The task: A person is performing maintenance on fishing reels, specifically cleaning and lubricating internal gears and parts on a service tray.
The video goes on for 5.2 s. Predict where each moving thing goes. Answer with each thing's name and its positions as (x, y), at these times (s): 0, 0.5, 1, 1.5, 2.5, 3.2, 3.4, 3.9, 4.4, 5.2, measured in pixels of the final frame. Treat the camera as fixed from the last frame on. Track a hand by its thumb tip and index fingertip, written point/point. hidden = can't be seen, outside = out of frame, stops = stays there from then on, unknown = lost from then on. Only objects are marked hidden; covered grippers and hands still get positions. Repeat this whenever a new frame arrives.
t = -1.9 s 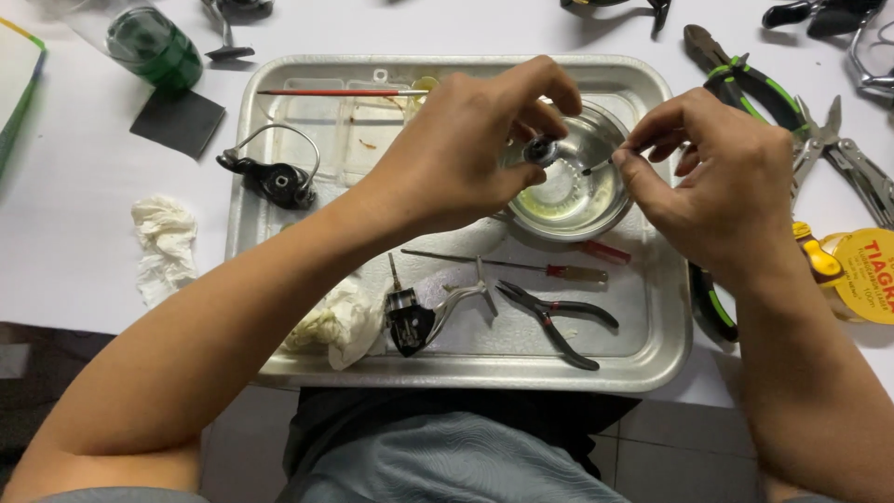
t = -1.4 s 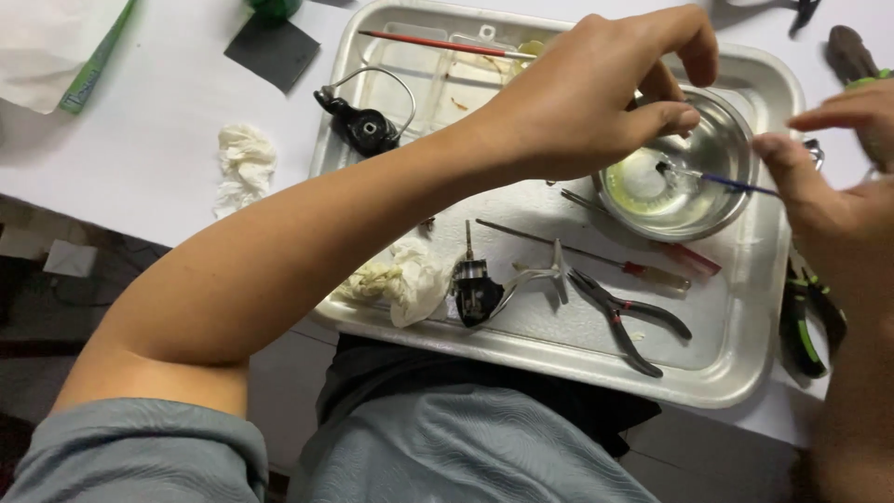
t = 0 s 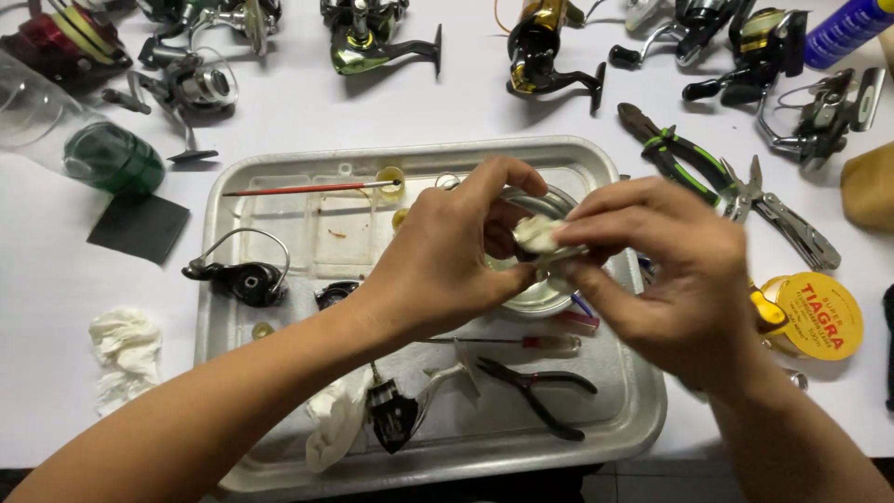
small metal reel gear: (525, 249) (558, 268) (554, 248) (548, 244) (557, 236) (547, 232) (543, 239) (541, 252) hidden hidden
stained crumpled tissue wad: (542, 236) (558, 251) (572, 250) (621, 210) (600, 212) (594, 225) (560, 236) (557, 235) (553, 231) (559, 240)
left hand: (550, 275)/(544, 199) (556, 275)/(578, 197) (550, 274)/(567, 186) (576, 264)/(582, 224) (554, 226)/(553, 223) (531, 221)/(529, 229) (541, 241)/(541, 231) (544, 254)/(554, 238) (550, 248)/(555, 241) (544, 249)/(547, 230)
right hand: (562, 254)/(558, 234) (589, 262)/(573, 241) (595, 268)/(581, 256) (610, 237)/(645, 223) (598, 215)/(621, 198) (593, 224)/(619, 213) (562, 250)/(571, 225) (556, 249)/(562, 233) (560, 248)/(566, 234) (560, 256)/(573, 234)

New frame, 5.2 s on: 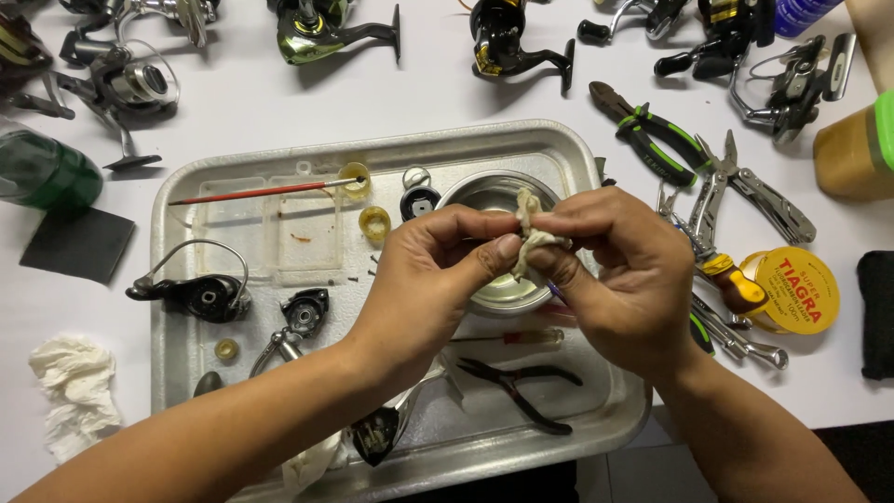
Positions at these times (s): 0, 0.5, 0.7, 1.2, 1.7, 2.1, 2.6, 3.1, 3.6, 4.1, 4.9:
small metal reel gear: hidden (530, 257) (526, 254) (519, 247) (517, 241) (516, 236) (529, 239) (519, 252) (502, 256) (514, 246) (517, 269)
stained crumpled tissue wad: (532, 235) (585, 200) (521, 235) (545, 229) (522, 258) (552, 243) (553, 237) (590, 191) (544, 224) (531, 241) (537, 262)
left hand: (516, 247)/(518, 227) (516, 250)/(531, 242) (516, 240)/(517, 244) (511, 237)/(517, 241) (516, 241)/(517, 249) (505, 229)/(513, 228) (512, 238)/(520, 233) (532, 277)/(506, 227) (515, 277)/(489, 226) (524, 269)/(523, 224) (530, 289)/(530, 247)
right hand: (532, 254)/(545, 230) (588, 208)/(625, 195) (548, 267)/(523, 249) (547, 246)/(567, 225) (524, 272)/(550, 276) (555, 260)/(581, 255) (546, 249)/(571, 250) (597, 205)/(620, 196) (552, 252)/(562, 230) (547, 246)/(540, 230) (525, 285)/(558, 266)

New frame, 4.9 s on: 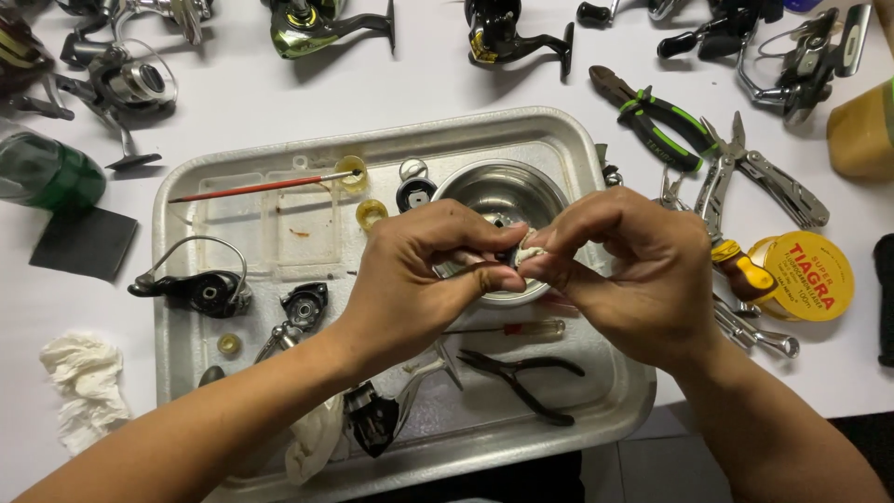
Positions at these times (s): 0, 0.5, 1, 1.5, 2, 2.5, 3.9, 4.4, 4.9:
small metal reel gear: (510, 257) (509, 235) (501, 242) (505, 237) (514, 257) (514, 249) (494, 271) (506, 265) (485, 246)
stained crumpled tissue wad: (529, 250) (538, 221) (530, 229) (537, 233) (531, 240) (551, 252) (499, 259) (526, 250) (512, 235)
left hand: (523, 278)/(522, 235) (513, 258)/(518, 224) (500, 265)/(496, 226) (507, 262)/(503, 219) (512, 264)/(528, 232) (514, 267)/(523, 230) (483, 271)/(494, 240) (495, 270)/(498, 235) (468, 247)/(473, 224)
right hand: (519, 274)/(551, 253) (553, 221)/(565, 205) (522, 250)/(538, 231) (529, 250)/(539, 231) (530, 246)/(536, 241) (542, 269)/(571, 239) (519, 281)/(503, 255) (536, 266)/(525, 242) (522, 266)/(510, 240)

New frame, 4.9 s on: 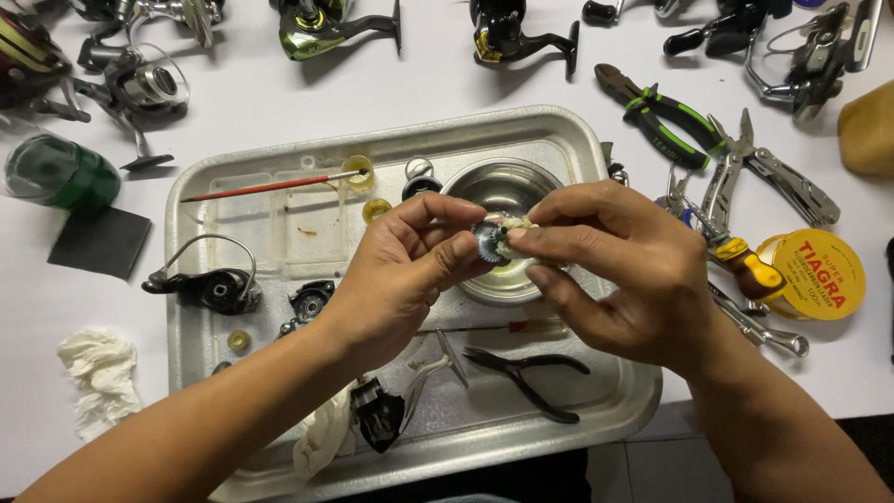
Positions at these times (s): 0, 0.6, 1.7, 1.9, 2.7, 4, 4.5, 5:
small metal reel gear: (490, 242) (508, 258) (513, 278) (570, 415) (498, 237) stops
stained crumpled tissue wad: (517, 231) (543, 255) (618, 185) (623, 193) (594, 198) (514, 232) (528, 230) (508, 246)
left hand: (473, 243)/(478, 220) (501, 263)/(498, 241) (499, 298)/(525, 257) (542, 422)/(604, 390) (493, 262)/(497, 215) (494, 259)/(505, 218) (494, 255)/(509, 224) (500, 263)/(510, 240)
right hand: (526, 261)/(515, 235) (520, 265)/(538, 241) (616, 195)/(662, 176) (617, 206)/(671, 191) (608, 202)/(604, 181) (526, 242)/(516, 234) (534, 245)/(547, 226) (503, 265)/(510, 261)

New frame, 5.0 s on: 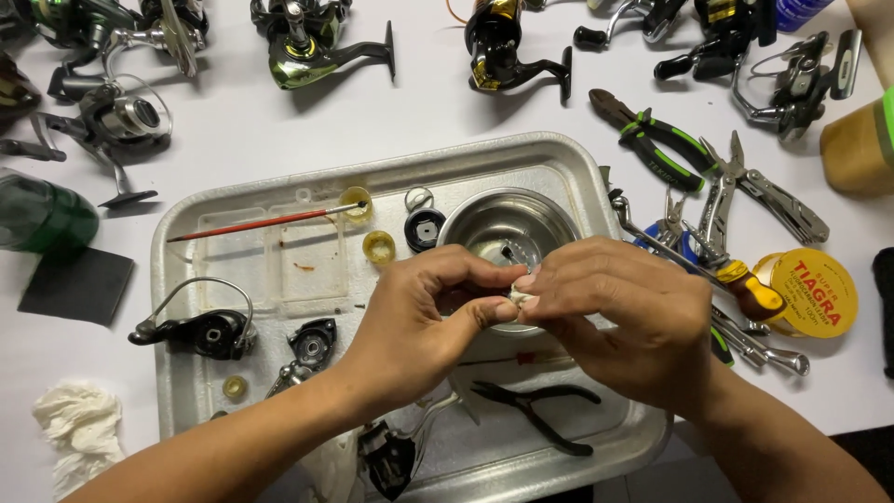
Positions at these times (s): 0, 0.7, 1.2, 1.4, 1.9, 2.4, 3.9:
small metal reel gear: (508, 277) (502, 271) (509, 286) (514, 298) (508, 277) (505, 290) (521, 303)
stained crumpled tissue wad: (524, 295) (601, 231) (550, 280) (550, 294) (571, 247) (528, 280) (589, 250)
left hand: (511, 306)/(521, 282) (495, 279)/(509, 243) (504, 294)/(513, 264) (508, 304)/(515, 287) (500, 297)/(516, 247) (507, 319)/(494, 278) (525, 329)/(503, 302)
right hand: (520, 314)/(526, 310) (593, 240)/(592, 214) (537, 283)/(520, 267) (527, 291)/(525, 281) (604, 271)/(592, 261) (533, 307)/(541, 309) (608, 257)/(631, 235)

